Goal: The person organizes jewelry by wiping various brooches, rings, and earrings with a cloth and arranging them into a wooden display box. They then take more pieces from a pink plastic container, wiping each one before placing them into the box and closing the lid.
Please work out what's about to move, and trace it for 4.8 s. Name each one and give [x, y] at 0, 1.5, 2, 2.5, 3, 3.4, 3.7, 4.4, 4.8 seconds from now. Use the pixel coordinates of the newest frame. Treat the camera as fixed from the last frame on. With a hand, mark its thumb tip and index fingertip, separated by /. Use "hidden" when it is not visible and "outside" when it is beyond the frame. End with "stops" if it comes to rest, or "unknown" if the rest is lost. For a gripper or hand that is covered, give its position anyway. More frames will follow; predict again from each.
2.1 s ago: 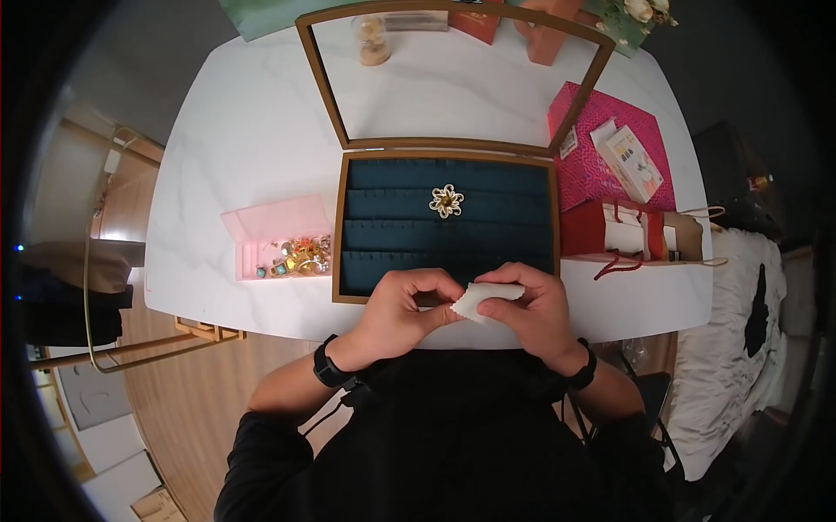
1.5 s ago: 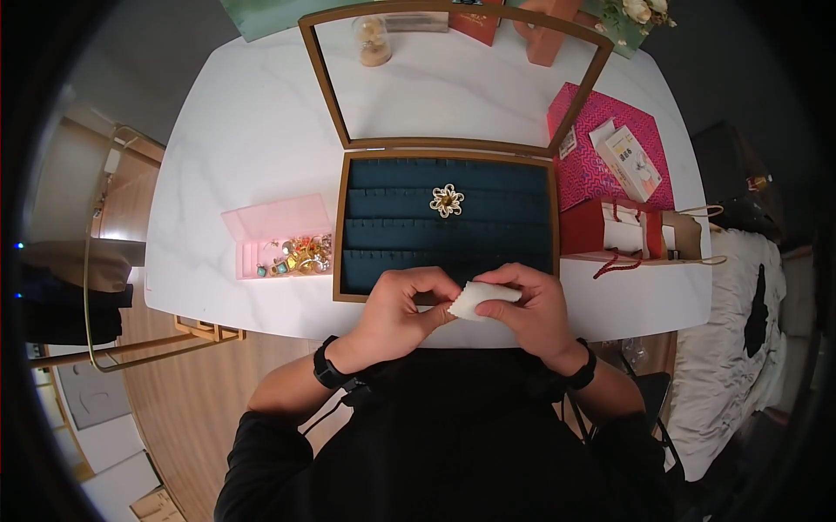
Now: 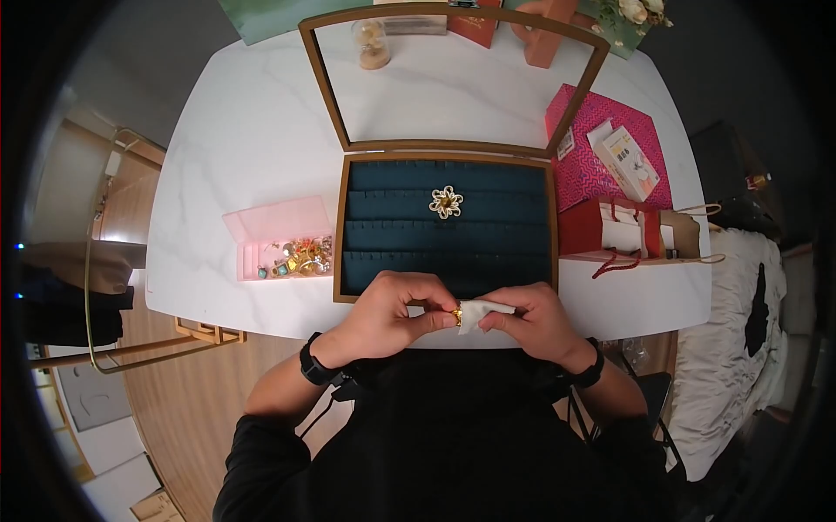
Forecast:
white polishing cloth: [479, 313] [495, 290] [495, 284] [495, 284] [494, 284] [496, 285] [495, 285] [479, 275] hidden
round gold brooch: [457, 316] [445, 240] [448, 239] [446, 225] [448, 229] [450, 231] stops
left hand: [449, 323]/[450, 313] [426, 243]/[430, 237] [432, 242]/[434, 235] [435, 221]/[437, 209] [435, 232]/[436, 215] [445, 246]/[446, 218] [442, 244]/[444, 217] [423, 234]/[433, 218] [426, 229]/[434, 218]
right hand: [475, 328]/[470, 309] [500, 292]/[492, 278] [500, 288]/[494, 274] unknown

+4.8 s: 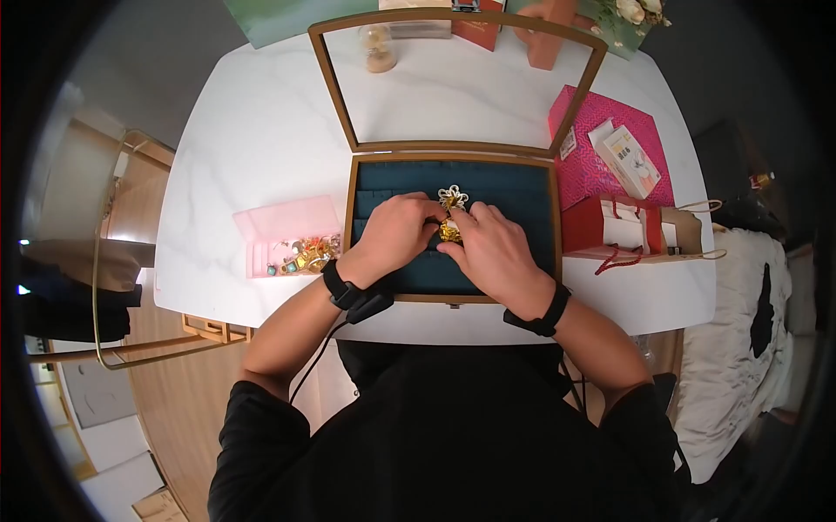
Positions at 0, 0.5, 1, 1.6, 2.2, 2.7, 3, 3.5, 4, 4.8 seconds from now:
right hand: [443, 246]/[454, 220] [451, 245]/[454, 224] [450, 247]/[448, 220] [459, 237]/[453, 212] [453, 247]/[458, 230] [457, 245]/[452, 223] stops

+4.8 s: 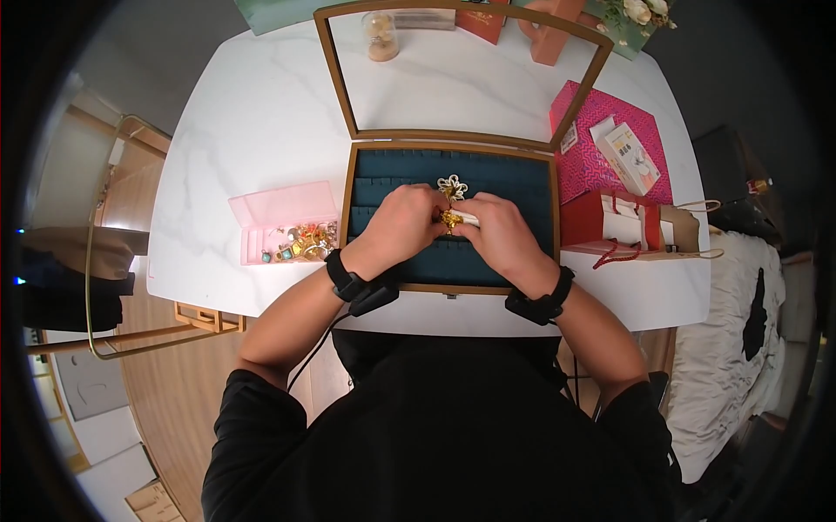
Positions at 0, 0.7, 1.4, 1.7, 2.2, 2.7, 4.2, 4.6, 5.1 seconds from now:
white polishing cloth: [468, 218] [469, 217] [483, 219] [478, 221] [478, 218] [478, 222] [470, 221] [467, 219] [496, 235]
left hand: [439, 226]/[443, 208] [452, 224]/[450, 208] [446, 213]/[448, 204] [446, 215]/[454, 205] [448, 218]/[452, 209] [443, 215]/[444, 206] [401, 274]/[410, 244] [403, 273]/[412, 246] [423, 249]/[429, 216]
right hand: [455, 230]/[450, 205] [459, 227]/[455, 208] [472, 223]/[474, 212] [467, 225]/[470, 217] [466, 223]/[468, 213] [468, 226]/[468, 216] [460, 240]/[454, 209] [458, 240]/[451, 203] [480, 246]/[483, 222]

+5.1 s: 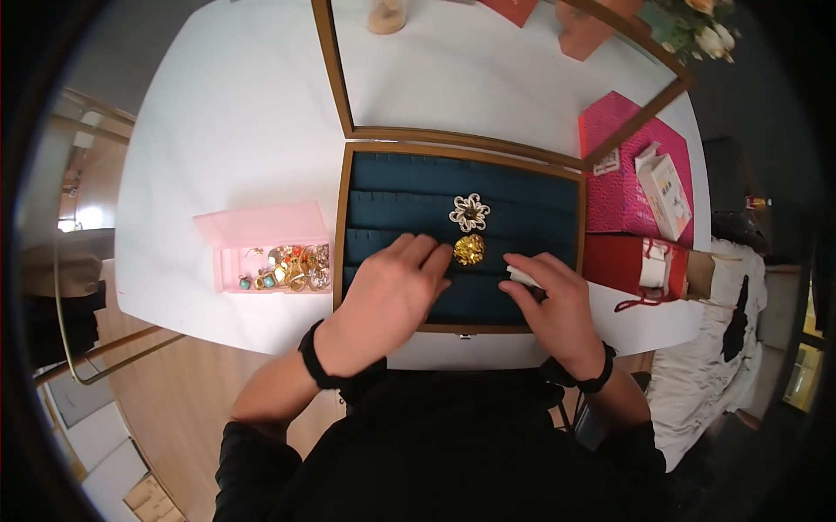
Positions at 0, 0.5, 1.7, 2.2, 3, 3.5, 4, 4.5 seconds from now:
white polishing cloth: [524, 277] [546, 323] [492, 353] [493, 341] [457, 336] [486, 286] stops
left hand: [437, 289]/[447, 251] [467, 268]/[482, 239] [471, 378]/[481, 353] [477, 359]/[481, 343] [435, 351]/[438, 331] [238, 270]/[233, 260] [236, 276]/[238, 260] [257, 279]/[254, 268]
right hand: [504, 288]/[509, 259] [530, 328]/[536, 305] [480, 352]/[475, 327] [491, 349]/[494, 326] [474, 331]/[467, 321] [498, 287]/[498, 281] [505, 289]/[507, 283] [505, 286]/[508, 281]

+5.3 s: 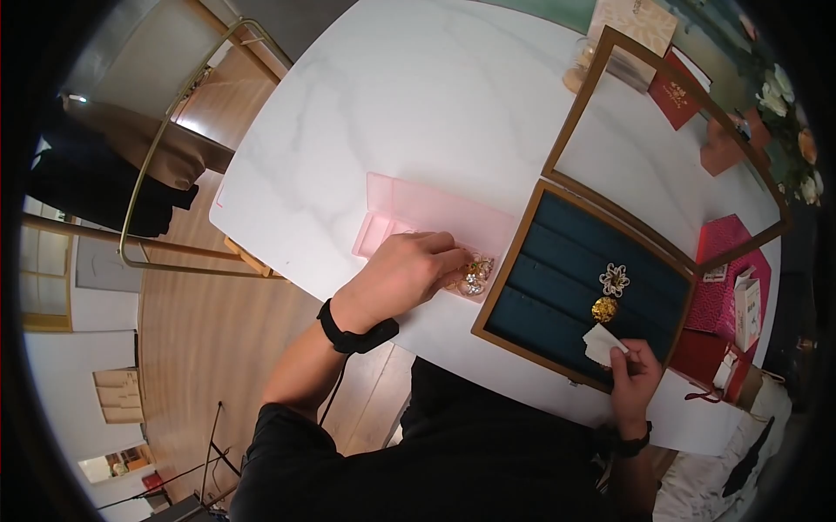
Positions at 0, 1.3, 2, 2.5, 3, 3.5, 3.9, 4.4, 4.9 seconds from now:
white polishing cloth: [602, 345] [602, 345] [602, 345] [600, 345] [608, 346] [643, 353] [649, 357] [641, 365] [637, 371]
red and gold brooch: hidden hidden hidden [428, 238] [574, 312] [619, 354] [628, 367] [629, 377] [622, 377]
left hand: [455, 276]/[465, 262] [435, 264]/[441, 253] [426, 272]/[440, 259] [415, 249]/[426, 241] [563, 320]/[576, 309] [620, 362]/[640, 354] [620, 370]/[643, 363] [625, 377]/[649, 362] [623, 375]/[644, 344]
right hand: [613, 350]/[615, 345] [611, 351]/[613, 349] [612, 350]/[613, 348] [610, 350]/[611, 348] [613, 355]/[619, 352] [635, 369]/[648, 352] [653, 375]/[660, 360] [642, 374]/[643, 363] [640, 379]/[642, 370]

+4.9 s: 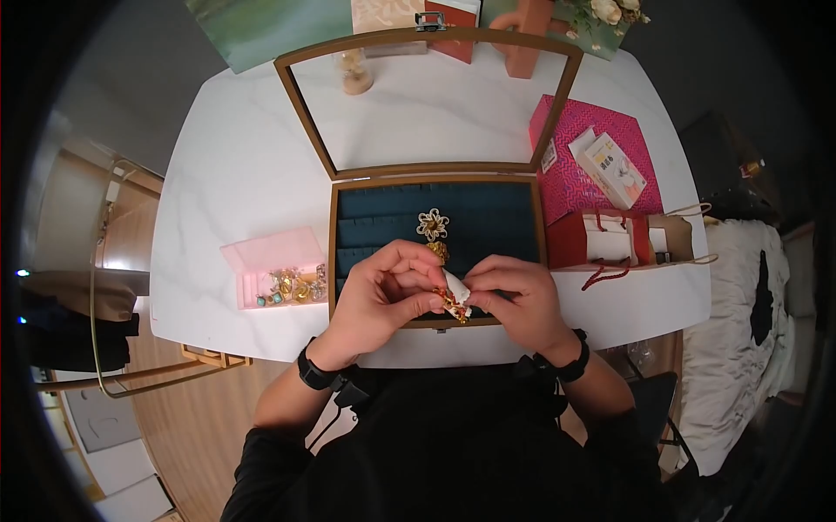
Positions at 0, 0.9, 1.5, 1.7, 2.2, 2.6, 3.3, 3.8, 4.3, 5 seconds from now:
white polishing cloth: [457, 291] [451, 288] [441, 289] [442, 288] [451, 282] [462, 294] [453, 291] [459, 286] [454, 279] [472, 278]
red and gold brooch: [452, 304] [431, 283] [428, 280] [427, 279] [424, 277] [428, 289] [448, 304] [444, 300] [429, 293] [405, 199]
left hand: [436, 301]/[437, 265] [424, 287]/[422, 251] [432, 297]/[440, 258] [432, 297]/[435, 258] [413, 282]/[404, 242] [413, 283]/[407, 238] [430, 317]/[430, 294] [426, 316]/[433, 304] [423, 302]/[419, 289] [388, 200]/[392, 189]
right hand: [466, 297]/[463, 288] [469, 304]/[465, 295] [452, 298]/[452, 285] [452, 297]/[451, 284] [466, 296]/[466, 284] [465, 298]/[466, 284] [456, 316]/[455, 295] [451, 313]/[452, 290] [445, 306]/[445, 285] [471, 294]/[474, 277]

